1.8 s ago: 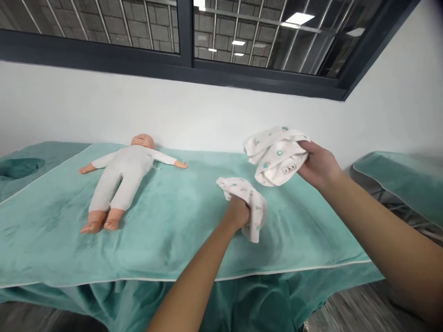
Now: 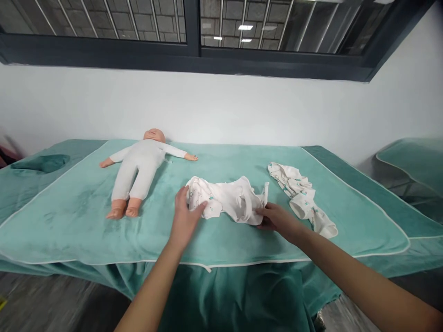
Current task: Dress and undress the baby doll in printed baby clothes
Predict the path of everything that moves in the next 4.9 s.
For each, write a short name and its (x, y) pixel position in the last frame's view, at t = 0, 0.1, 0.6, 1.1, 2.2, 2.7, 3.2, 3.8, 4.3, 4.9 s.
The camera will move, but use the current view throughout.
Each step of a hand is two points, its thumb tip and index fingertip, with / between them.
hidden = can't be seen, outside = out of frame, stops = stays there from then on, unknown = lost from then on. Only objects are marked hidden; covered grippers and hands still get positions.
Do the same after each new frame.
printed baby shirt: (227, 199) (227, 200) (246, 194) (210, 197) (229, 198) (216, 191) (212, 184) stops
left hand: (205, 203)/(194, 188) (213, 215)/(210, 197) (214, 209)/(218, 200) (214, 210)/(217, 196) (187, 167)/(179, 177) (201, 176)/(205, 173) (206, 173)/(204, 167) (206, 171)/(200, 165) (206, 171)/(202, 168) (167, 176)/(173, 172)

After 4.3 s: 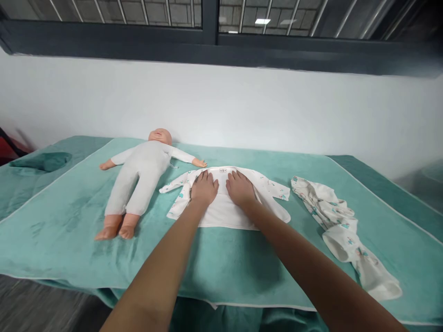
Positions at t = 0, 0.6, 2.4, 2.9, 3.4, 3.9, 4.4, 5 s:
baby doll: (147, 162) (147, 162) (147, 162) (147, 167) (186, 164) (230, 187) (233, 187) (235, 189)
printed baby shirt: (224, 200) (224, 198) (224, 208) (224, 208) (224, 208) (224, 208) (224, 208) (200, 203)
left hand: (217, 180)/(213, 176) (173, 186)/(180, 180) (168, 204)/(174, 190) (131, 171)/(139, 168) (171, 172)/(173, 161) (220, 192)/(218, 182) (207, 194)/(212, 194) (177, 173)/(179, 176)
right hand: (228, 181)/(228, 175) (229, 216)/(226, 204) (199, 152)/(203, 154) (148, 142)/(155, 150) (185, 129)/(190, 138) (224, 155)/(229, 150) (194, 181)/(194, 175) (196, 173)/(203, 171)

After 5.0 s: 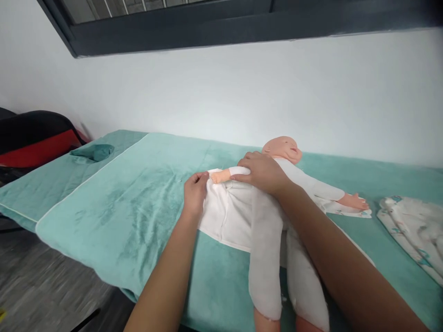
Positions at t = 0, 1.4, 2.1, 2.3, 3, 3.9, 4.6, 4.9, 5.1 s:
baby doll: (285, 205) (293, 216) (276, 209) (274, 211) (253, 189) (264, 213) stops
printed baby shirt: (232, 212) (262, 198) (306, 223) (307, 228) hidden (271, 198) (267, 198) (263, 199) (263, 199)
left hand: (208, 173)/(210, 177) (338, 188)/(341, 188) (328, 190)/(335, 180) (321, 192)/(327, 185) (309, 185)/(307, 172) (233, 194)/(239, 187) (184, 181)/(189, 175) (184, 182)/(188, 174) (183, 181)/(186, 173)
right hand: (231, 176)/(239, 174) (292, 162)/(287, 176) (319, 197)/(318, 204) (317, 198)/(317, 202) unknown

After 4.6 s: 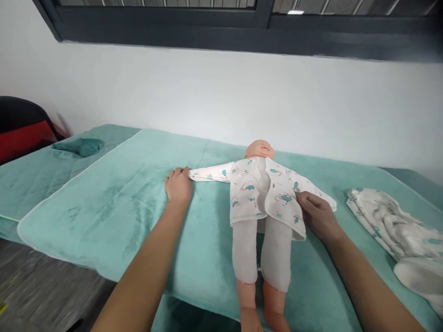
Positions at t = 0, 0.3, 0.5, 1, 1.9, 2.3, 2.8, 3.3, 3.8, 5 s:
baby doll: (262, 205) (262, 205) (262, 205) (262, 205) (262, 205) (262, 205) (262, 205) (270, 206) (271, 190) (397, 250)
printed baby shirt: (263, 191) (264, 193) (266, 194) (269, 194) (273, 191) (283, 194) (347, 212) stops
printed baby pants: (401, 238) (401, 238) (401, 238) (401, 238) (401, 238) (429, 253) (423, 264) (339, 278) (328, 258) hidden
left hand: (185, 177)/(189, 171) (185, 178)/(188, 171) (184, 176)/(186, 169) (184, 175)/(186, 170) (187, 176)/(189, 172) (185, 175)/(186, 166) (234, 203)/(231, 196) (274, 223)/(262, 202) (270, 197)/(257, 187) unknown
right hand: (297, 200)/(301, 209) (275, 165)/(271, 165) (251, 159)/(253, 160) (257, 165)/(257, 165) (303, 250)/(289, 237) (435, 266)/(436, 250) (404, 228)/(419, 237) (308, 227)/(298, 214) (303, 205)/(297, 196) unknown

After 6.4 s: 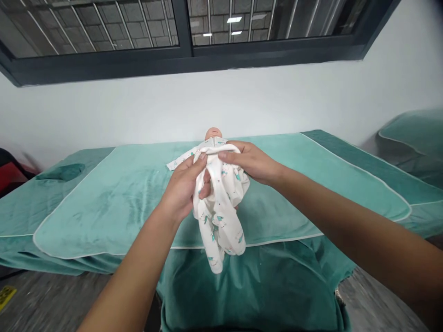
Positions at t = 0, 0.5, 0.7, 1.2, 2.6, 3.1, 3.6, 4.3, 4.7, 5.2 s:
printed baby pants: (221, 198) (216, 206) (216, 209) (216, 208) (228, 198) (226, 190) (229, 189) (227, 192) (224, 188) (221, 190)
left hand: (212, 153)/(212, 165) (214, 177)/(211, 172) (218, 182)/(216, 177) (214, 177)/(212, 175) (233, 172)/(231, 172) (226, 163)/(227, 163) (227, 173)/(228, 167) (225, 177)/(223, 172) (219, 179)/(217, 180) (216, 179)/(214, 180)
right hand: (217, 156)/(216, 160) (219, 178)/(215, 181) (222, 195)/(217, 194) (222, 203)/(216, 203) (239, 175)/(239, 177) (240, 170)/(239, 171) unknown

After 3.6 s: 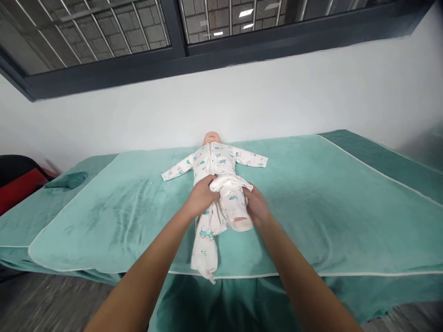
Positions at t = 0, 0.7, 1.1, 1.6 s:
printed baby pants: (220, 212) (220, 213) (216, 209) (210, 214)
left hand: (219, 193)/(221, 184) (218, 196)/(217, 188) (210, 199)/(208, 199) (206, 199)/(205, 199)

